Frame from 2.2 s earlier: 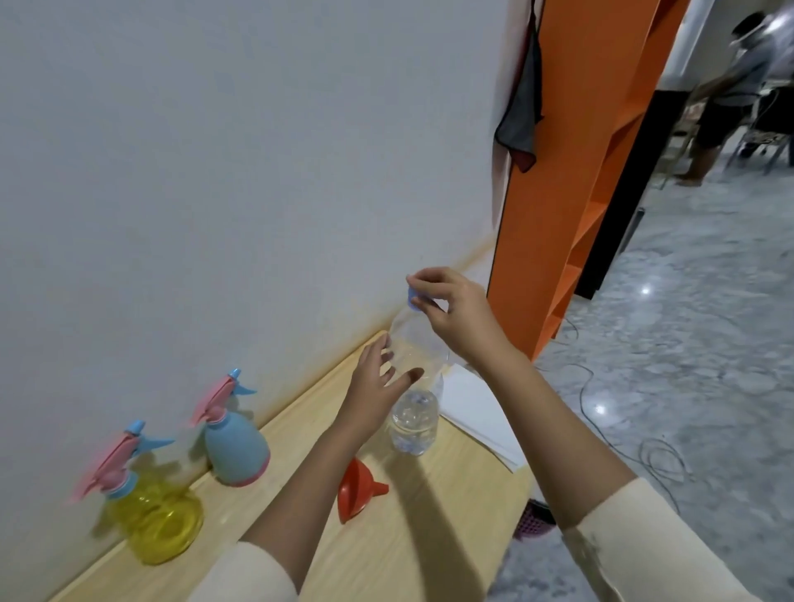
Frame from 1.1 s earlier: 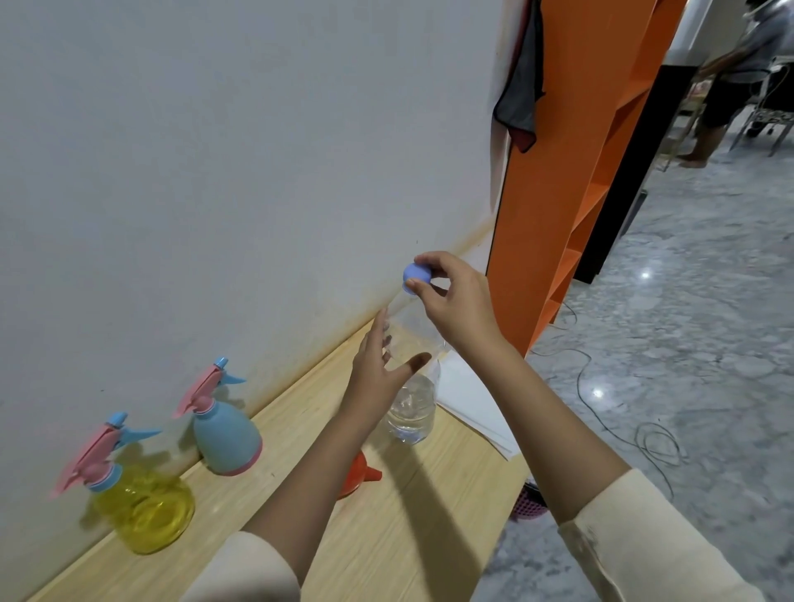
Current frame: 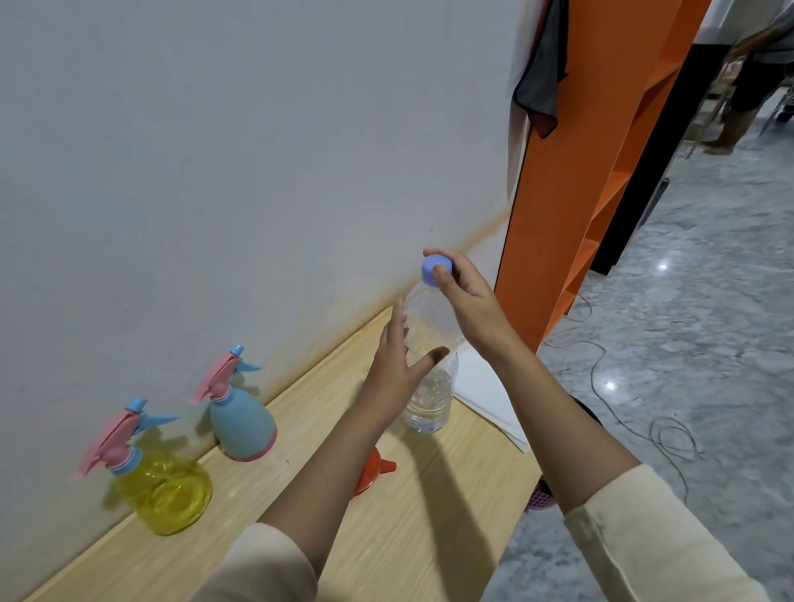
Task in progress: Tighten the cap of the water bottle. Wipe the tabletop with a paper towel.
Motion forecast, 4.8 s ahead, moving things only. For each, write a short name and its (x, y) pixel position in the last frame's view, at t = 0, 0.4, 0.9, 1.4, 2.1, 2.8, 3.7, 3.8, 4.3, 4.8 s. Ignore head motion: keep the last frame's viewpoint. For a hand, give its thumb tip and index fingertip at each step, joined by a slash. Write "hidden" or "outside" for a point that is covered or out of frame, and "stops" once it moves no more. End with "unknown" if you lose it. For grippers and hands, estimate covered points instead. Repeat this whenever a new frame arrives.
clear plastic water bottle: (429, 348) (434, 351) (430, 347) (432, 342) (363, 290) (344, 270) stops
blue bottle cap: (437, 268) (444, 272) (438, 270) (438, 271) (350, 214) (333, 209) stops
red plastic funnel: (372, 469) (372, 469) (372, 469) (374, 462) (331, 369) (333, 366) (331, 375) stops
white paper towel: (485, 392) (485, 392) (485, 392) (485, 392) (485, 392) (485, 392) (485, 392) (485, 392) (538, 316) (538, 305)
left hand: (447, 346)/(398, 295) (450, 348)/(402, 298) (442, 373)/(390, 311) (370, 488)/(380, 438) (348, 376)/(320, 363) (353, 371)/(321, 357) (456, 376)/(450, 369) (479, 399)/(475, 388) (478, 400)/(480, 398) (480, 385)/(481, 386)
right hand: (434, 263)/(424, 252) (421, 270)/(442, 265) (414, 275)/(436, 263) (407, 358)/(460, 310) (348, 305)/(368, 283) (333, 290)/(350, 268) (487, 370)/(482, 361) (494, 396)/(493, 386) (501, 402)/(498, 404) (503, 393)/(503, 395)

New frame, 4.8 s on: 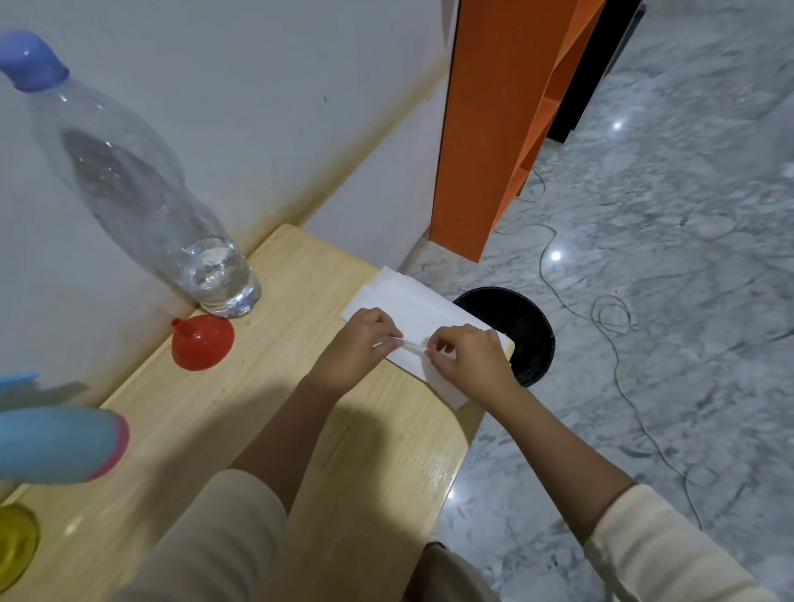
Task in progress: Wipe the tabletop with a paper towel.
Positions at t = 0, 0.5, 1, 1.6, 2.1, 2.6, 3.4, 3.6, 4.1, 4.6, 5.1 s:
white paper towel: (419, 330) (406, 270) (261, 400) (240, 511) (204, 486) (172, 468) (143, 458) (148, 496) outside outside outside
left hand: (400, 335)/(402, 334) (388, 238)/(390, 232) (276, 427)/(280, 412) (189, 546)/(169, 506) (189, 530)/(147, 501) (169, 533)/(121, 507) (165, 541)/(100, 544) (179, 562)/(128, 562) outside outside outside
right hand: (430, 343)/(430, 343) (438, 223)/(434, 225) (319, 402)/(317, 403) (263, 477)/(323, 414) (214, 463)/(266, 393) (174, 453)/(193, 382) (149, 447)/(126, 402) (162, 477)/(139, 434) (141, 596)/(144, 531) outside outside

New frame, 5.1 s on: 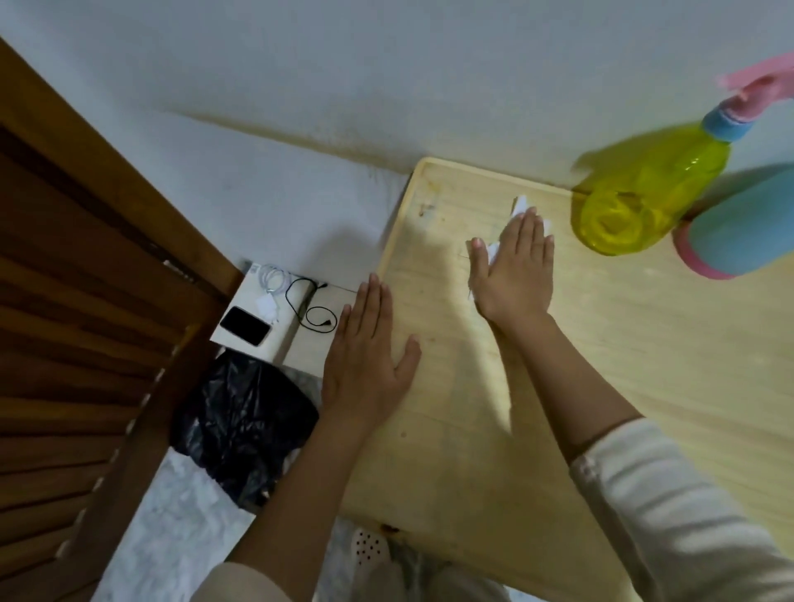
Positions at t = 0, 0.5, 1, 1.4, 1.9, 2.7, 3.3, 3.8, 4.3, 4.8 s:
white paper towel: (509, 230) (429, 204) (420, 263) (422, 285) (489, 336) (773, 433) (426, 348) (779, 509) outside (728, 598)
left hand: (413, 334)/(379, 279) (409, 341)/(375, 295) (416, 375)/(372, 326) (419, 379)/(373, 330) (429, 384)/(383, 338) (429, 422)/(390, 345) (365, 448)/(346, 383) (522, 517)/(502, 452) (632, 572)/(574, 483) (617, 593)/(564, 490)
right hand: (479, 241)/(526, 214) (418, 239)/(426, 211) (425, 314)/(408, 269) (433, 340)/(422, 280) (523, 380)/(496, 329) (699, 434)/(762, 433) (421, 396)/(433, 345) (776, 552)/(779, 492) outside outside/(752, 528)

